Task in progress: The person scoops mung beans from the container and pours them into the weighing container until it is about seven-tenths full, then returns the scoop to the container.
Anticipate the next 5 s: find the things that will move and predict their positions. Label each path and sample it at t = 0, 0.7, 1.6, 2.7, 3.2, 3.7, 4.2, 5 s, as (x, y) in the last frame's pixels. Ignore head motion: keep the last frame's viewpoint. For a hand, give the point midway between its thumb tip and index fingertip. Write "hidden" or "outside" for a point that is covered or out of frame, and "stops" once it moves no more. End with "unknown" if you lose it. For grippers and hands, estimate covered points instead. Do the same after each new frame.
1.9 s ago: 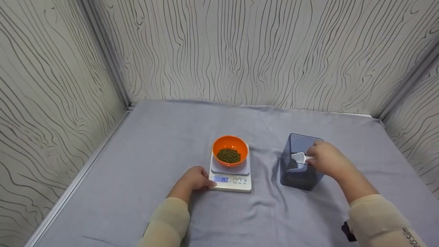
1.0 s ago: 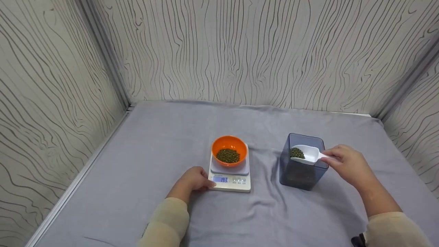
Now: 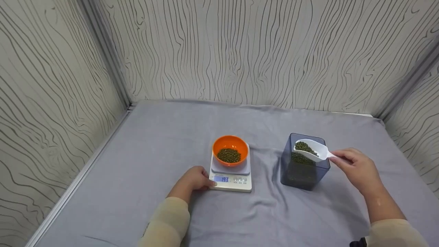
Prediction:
white plastic scoop: (317, 151) (278, 139) (254, 143) (266, 138) (304, 133) (311, 154) (306, 162) (300, 158)
right hand: (334, 162) (296, 149) (267, 150) (282, 143) (321, 140) (324, 157) (318, 163) (312, 165)

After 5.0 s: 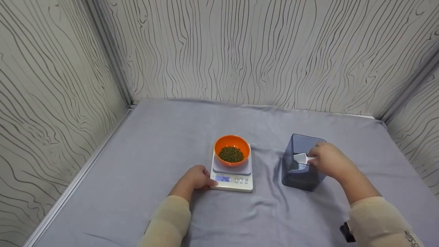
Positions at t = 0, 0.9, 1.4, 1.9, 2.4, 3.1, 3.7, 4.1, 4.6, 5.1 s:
white plastic scoop: (302, 159) (312, 156) (315, 156) (320, 156) (316, 152) (272, 141) (252, 145) (247, 146) (248, 146) (268, 138)
right hand: (314, 166) (328, 166) (332, 167) (338, 168) (333, 163) (289, 149) (266, 153) (262, 152) (262, 151) (284, 144)

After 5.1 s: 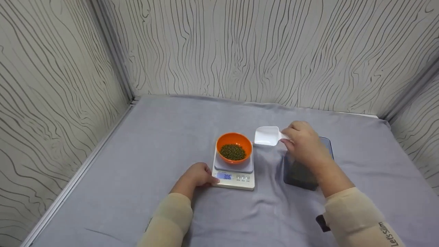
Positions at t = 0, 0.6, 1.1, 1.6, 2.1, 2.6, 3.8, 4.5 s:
white plastic scoop: (271, 136) (313, 125) (321, 152) (317, 162) (308, 161) (305, 158) (316, 156) (322, 153)
right hand: (287, 142) (331, 134) (336, 156) (329, 162) (319, 166) (317, 165) (333, 165) (340, 164)

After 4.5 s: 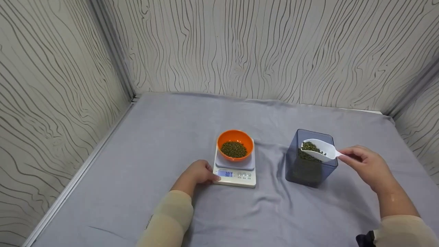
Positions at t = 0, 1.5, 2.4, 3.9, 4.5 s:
white plastic scoop: (324, 150) (271, 136) (253, 143) (292, 128) (321, 132)
right hand: (343, 161) (290, 145) (268, 148) (310, 135) (339, 139)

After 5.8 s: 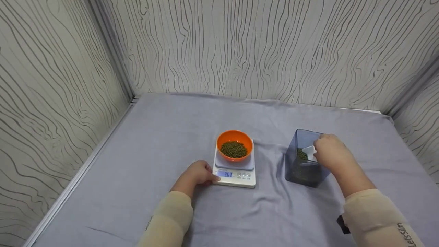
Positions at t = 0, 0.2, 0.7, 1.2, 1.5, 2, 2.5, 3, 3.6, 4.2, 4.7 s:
white plastic scoop: (309, 152) (309, 153) (307, 152) (311, 151) (314, 151) (318, 151) (321, 150) (324, 152) (319, 144) (282, 137) (264, 139)
right hand: (322, 159) (321, 159) (319, 157) (324, 158) (329, 159) (335, 161) (340, 162) (342, 164) (337, 157) (300, 147) (281, 147)

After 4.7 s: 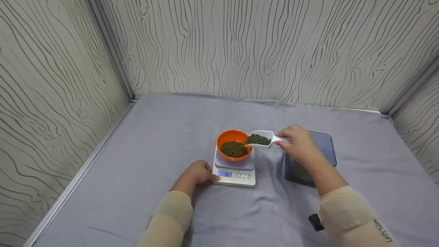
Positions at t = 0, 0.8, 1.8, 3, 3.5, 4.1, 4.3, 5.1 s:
white plastic scoop: (264, 139) (255, 135) (282, 128) (312, 157) (306, 159) (303, 158) (304, 157) (311, 154)
right hand: (280, 147) (270, 142) (301, 136) (325, 161) (320, 164) (316, 164) (315, 164) (326, 162)

